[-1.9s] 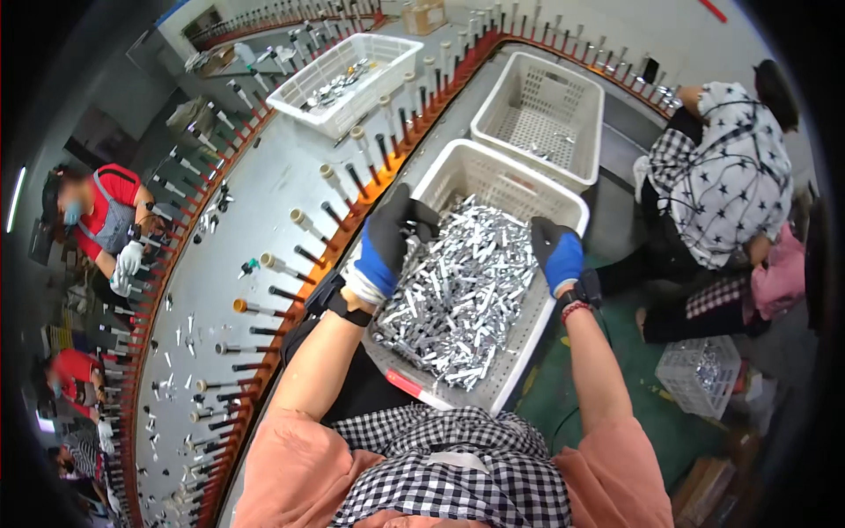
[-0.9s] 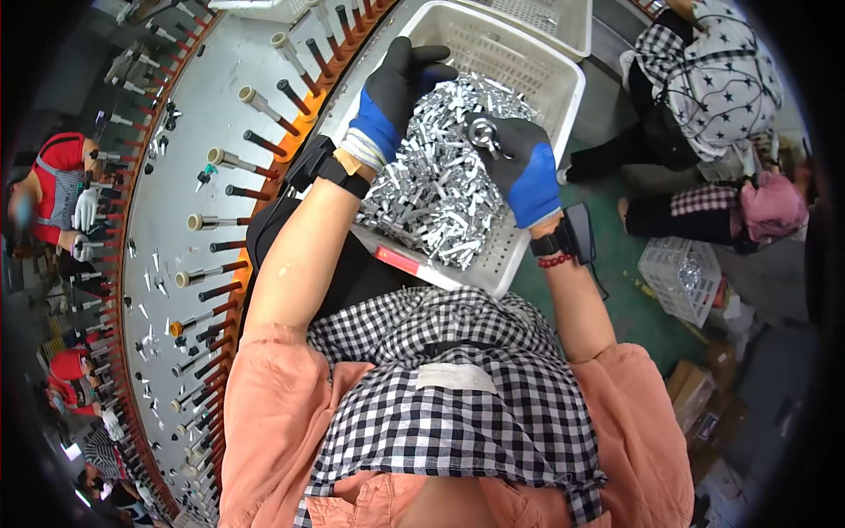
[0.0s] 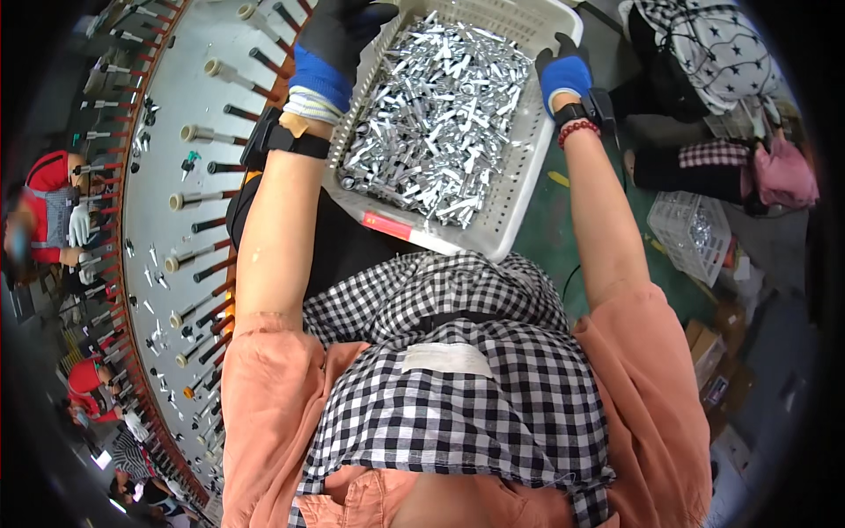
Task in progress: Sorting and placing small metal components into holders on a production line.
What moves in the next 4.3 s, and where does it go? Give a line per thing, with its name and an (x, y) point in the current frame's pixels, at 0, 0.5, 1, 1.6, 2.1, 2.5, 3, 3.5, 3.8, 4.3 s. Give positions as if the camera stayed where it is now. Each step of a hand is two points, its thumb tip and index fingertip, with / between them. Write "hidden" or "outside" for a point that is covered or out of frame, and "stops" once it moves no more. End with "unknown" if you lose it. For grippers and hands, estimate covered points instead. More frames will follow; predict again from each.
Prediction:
chrome metal cap part: hidden hidden hidden hidden hidden hidden outside outside outside (426, 15)
left hand: outside outside/(408, 12) outside outside (417, 70)/(395, 75) (422, 81)/(399, 87) (413, 27)/(402, 4) outside outside (439, 43)/outside

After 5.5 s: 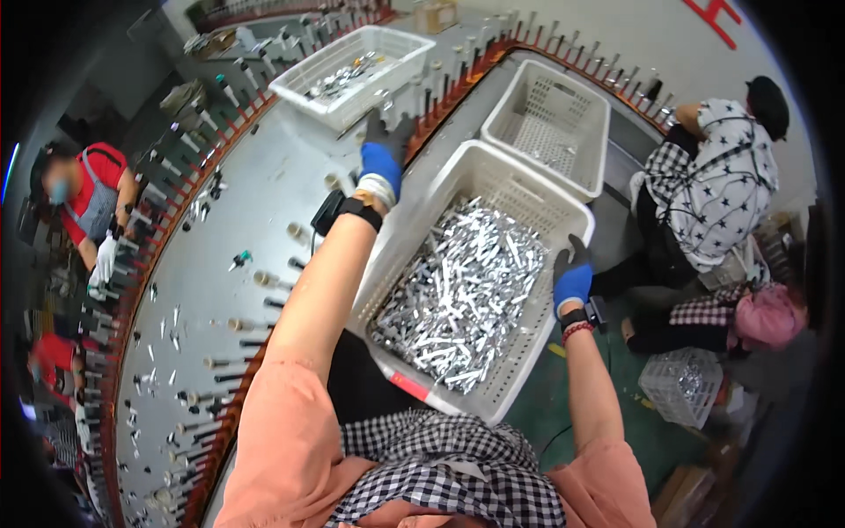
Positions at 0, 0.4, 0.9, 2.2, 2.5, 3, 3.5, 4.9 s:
chrome metal cap part: (383, 99) hidden hidden (457, 251) (464, 255) hidden hidden hidden
chrome metal cap part: hidden hidden hidden (398, 135) (398, 135) (398, 135) hidden (466, 314)
left hand: (414, 117)/(381, 108) (330, 124)/(337, 121) (302, 155)/(305, 158) (480, 266)/(470, 193) (486, 266)/(476, 196) (433, 235)/(431, 196) (316, 149)/(333, 147) (402, 206)/(432, 201)
right hand: (565, 252)/(571, 238) (548, 249)/(553, 235) (546, 243)/(553, 230) (558, 246)/(562, 231) (561, 246)/(567, 232) (558, 249)/(563, 234) (562, 250)/(570, 237) (455, 306)/(460, 295)

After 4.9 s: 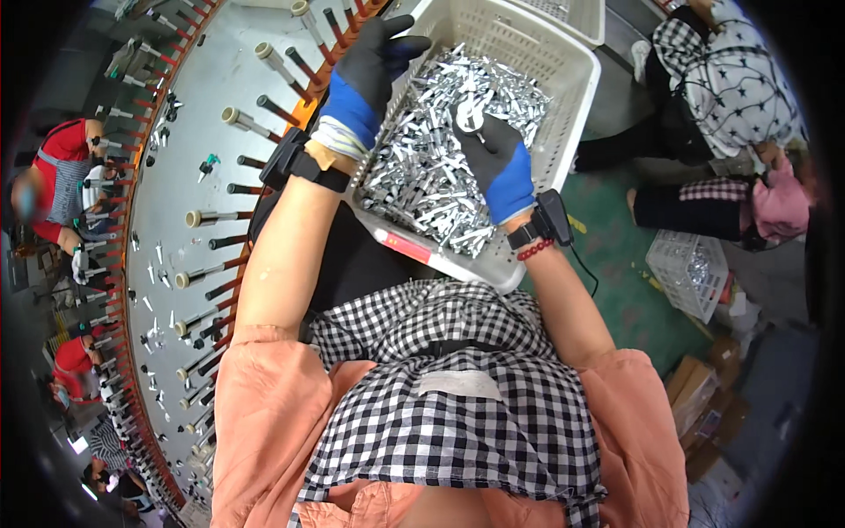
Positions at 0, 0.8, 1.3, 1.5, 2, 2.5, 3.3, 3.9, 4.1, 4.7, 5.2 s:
chrome metal cap part: hidden hidden hidden hidden hidden hidden outside (292, 14) (279, 28) outside hidden
left hand: (376, 25)/(411, 24) (381, 29)/(421, 40) (439, 165)/(425, 161) (448, 133)/(439, 129) (456, 117)/(447, 116) (516, 49)/(493, 56) (502, 8)/(502, 21) (310, 18)/(286, 18) (294, 21)/(295, 18) outside (418, 28)/(383, 21)
right hand: (456, 132)/(459, 122) (551, 97)/(552, 86) (546, 107)/(544, 106) (551, 74)/(550, 70) (550, 56)/(548, 50) (480, 48)/(487, 52) outside (502, 35)/(511, 21) (503, 37)/(509, 24) (501, 28)/(506, 12) (433, 34)/(431, 29)

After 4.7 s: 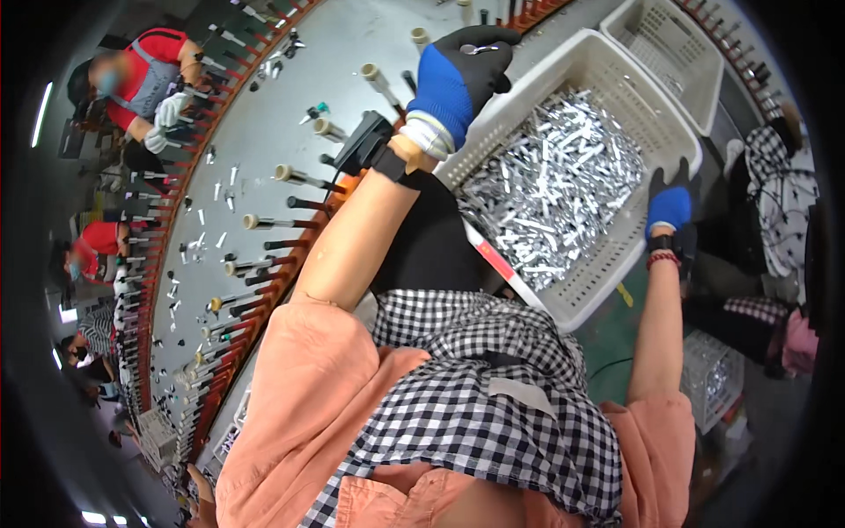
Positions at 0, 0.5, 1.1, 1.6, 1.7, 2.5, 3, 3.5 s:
left hand: (512, 51)/(519, 44) (557, 124)/(527, 81) (556, 118)/(568, 114) (552, 126)/(559, 110) (555, 119)/(561, 103) (527, 73)/(529, 57) (526, 70)/(535, 57) (518, 66)/(523, 50)
right hand: (663, 168)/(682, 153) (518, 214)/(528, 197) (542, 173)/(544, 169) (507, 206)/(494, 191) (507, 209)/(495, 195) (506, 194)/(511, 187) (509, 205)/(511, 190) (502, 199)/(509, 188)

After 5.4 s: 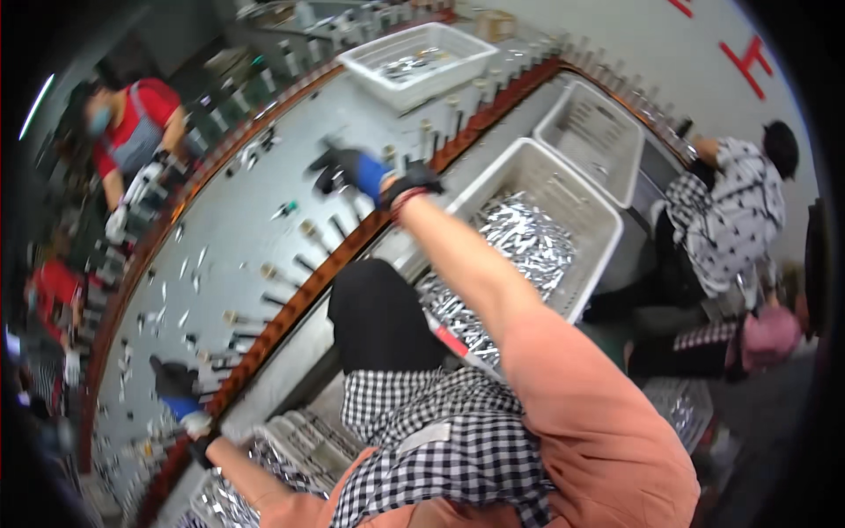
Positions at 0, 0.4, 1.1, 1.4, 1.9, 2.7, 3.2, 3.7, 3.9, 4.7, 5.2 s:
chrome metal cap part: (329, 149) (424, 217) (578, 270) (583, 273) hidden hidden hidden hidden hidden hidden hidden
left hand: (147, 360)/(171, 372) (198, 344)/(216, 337) (470, 242)/(505, 165) (524, 251)/(525, 171) (374, 151)/(386, 139) (480, 225)/(488, 202) (449, 274)/(444, 266) (465, 238)/(474, 230) (378, 151)/(391, 140) (468, 236)/(478, 224) (461, 258)/(463, 253)
right hand: (323, 141)/(313, 165) (431, 157)/(383, 194) (634, 241)/(562, 206) (633, 230)/(565, 201) (582, 226)/(599, 213) (580, 244)/(601, 220) (557, 253)/(559, 256) (569, 257)/(574, 257) (558, 236)/(561, 233) (566, 221)/(568, 220) (568, 228)/(586, 226)

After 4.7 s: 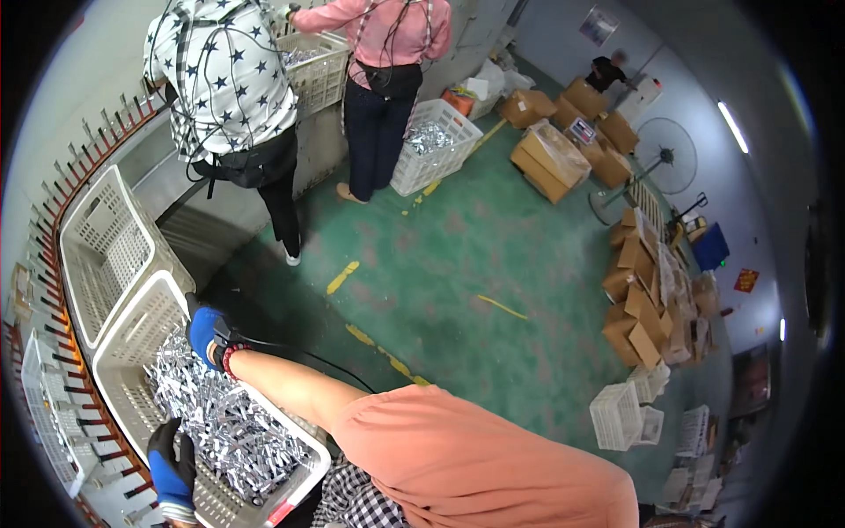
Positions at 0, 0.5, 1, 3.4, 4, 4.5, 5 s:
left hand: (181, 440)/(173, 426) (208, 439)/(206, 432) (214, 441)/(213, 437) (136, 436)/(155, 407) (128, 437)/(166, 413) (132, 450)/(133, 404) (128, 436)/(150, 397)
right hand: (188, 310)/(190, 303) (194, 310)/(197, 285) (193, 315)/(180, 277) (201, 297)/(212, 287) (201, 293)/(213, 283) (174, 422)/(180, 432) (183, 443)/(187, 435)

